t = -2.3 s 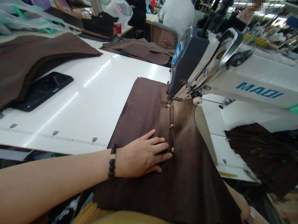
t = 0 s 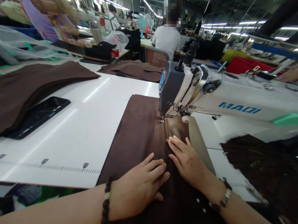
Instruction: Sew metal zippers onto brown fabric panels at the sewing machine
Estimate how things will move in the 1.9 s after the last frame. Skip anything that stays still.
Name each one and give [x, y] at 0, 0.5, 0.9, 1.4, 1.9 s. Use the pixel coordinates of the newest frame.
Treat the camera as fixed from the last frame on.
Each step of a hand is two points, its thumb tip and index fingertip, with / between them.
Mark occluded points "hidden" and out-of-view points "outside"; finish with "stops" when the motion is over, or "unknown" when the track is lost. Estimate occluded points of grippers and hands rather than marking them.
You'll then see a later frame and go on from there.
brown fabric panel with metal zipper: [161, 157] [161, 150] [161, 141] [161, 133] [161, 131]
left hand: [167, 200]/[170, 175] [163, 179]/[168, 160] [163, 163]/[166, 149] [161, 149]/[166, 139] [162, 147]/[165, 138]
right hand: [173, 154]/[167, 142] [170, 142]/[166, 132] [168, 133]/[165, 125] [168, 126]/[165, 122] [167, 128]/[165, 122]

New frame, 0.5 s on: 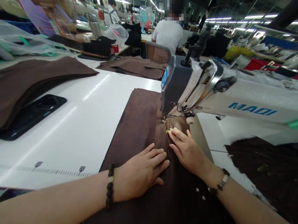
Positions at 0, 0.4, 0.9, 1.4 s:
brown fabric panel with metal zipper: [163, 152] [163, 142] [162, 134] [163, 131]
left hand: [165, 184]/[170, 163] [164, 166]/[168, 151] [163, 151]/[168, 140] [164, 149]/[167, 140]
right hand: [173, 144]/[168, 133] [171, 134]/[167, 125] [170, 126]/[167, 122] [169, 129]/[167, 122]

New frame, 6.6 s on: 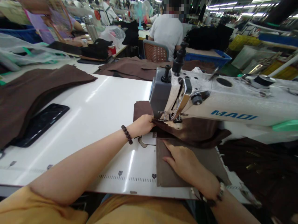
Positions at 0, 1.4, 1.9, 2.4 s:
brown fabric panel with metal zipper: [182, 129] [181, 136] [183, 130] [181, 132]
left hand: [156, 123]/[158, 127] [161, 136]/[156, 137] [159, 133]/[156, 135] [159, 150]/[155, 132]
right hand: [166, 157]/[163, 140] [182, 153]/[183, 152] [166, 131]/[163, 131] [163, 135]/[163, 127]

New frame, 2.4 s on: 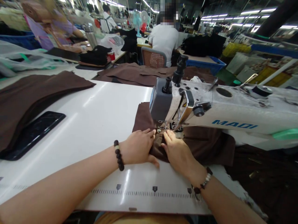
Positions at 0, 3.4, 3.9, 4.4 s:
left hand: [160, 159]/[155, 140] [161, 144]/[156, 131] stops

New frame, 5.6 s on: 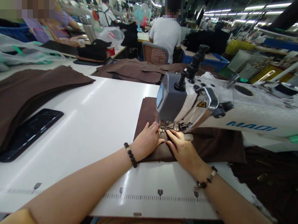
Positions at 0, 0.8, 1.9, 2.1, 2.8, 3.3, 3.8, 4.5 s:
brown fabric panel with metal zipper: [184, 138] [184, 138] [177, 171] [176, 170] [176, 168] [179, 176] [182, 189] [195, 189]
left hand: [165, 142]/[160, 131] [165, 141]/[160, 131] [162, 152]/[164, 142] [161, 152]/[164, 143] [161, 149]/[166, 142] [151, 210]/[162, 184] [147, 206]/[172, 205] outside
right hand: [169, 141]/[166, 132] [168, 141]/[166, 133] [171, 152]/[165, 140] [170, 154]/[165, 141] [171, 151]/[166, 138] [173, 149]/[165, 151] [171, 158]/[169, 161] outside/[177, 193]

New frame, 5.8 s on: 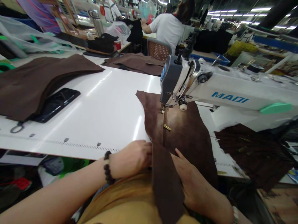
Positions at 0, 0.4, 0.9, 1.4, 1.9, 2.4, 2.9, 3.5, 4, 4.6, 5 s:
brown fabric panel with metal zipper: [175, 143] [168, 149] [168, 149] [168, 145] [167, 140] [165, 133] [165, 131] [165, 129] [165, 122] [164, 121] [164, 118]
left hand: [154, 153]/[148, 157] [156, 164]/[161, 147] [159, 170]/[164, 151] [163, 168]/[166, 153] [162, 158]/[165, 146] [160, 143]/[164, 134] [159, 140]/[164, 130] [160, 139]/[163, 130] [160, 130]/[163, 122] [160, 125]/[164, 121] [160, 119]/[164, 116]
right hand: [172, 180]/[158, 159] [165, 187]/[158, 164] [171, 158]/[166, 142] [170, 138]/[164, 129] [167, 132]/[164, 123] [165, 121]/[164, 113] [167, 128]/[166, 118] [167, 127]/[165, 118] [166, 119]/[165, 114] [166, 116]/[166, 117] [170, 117]/[166, 119]

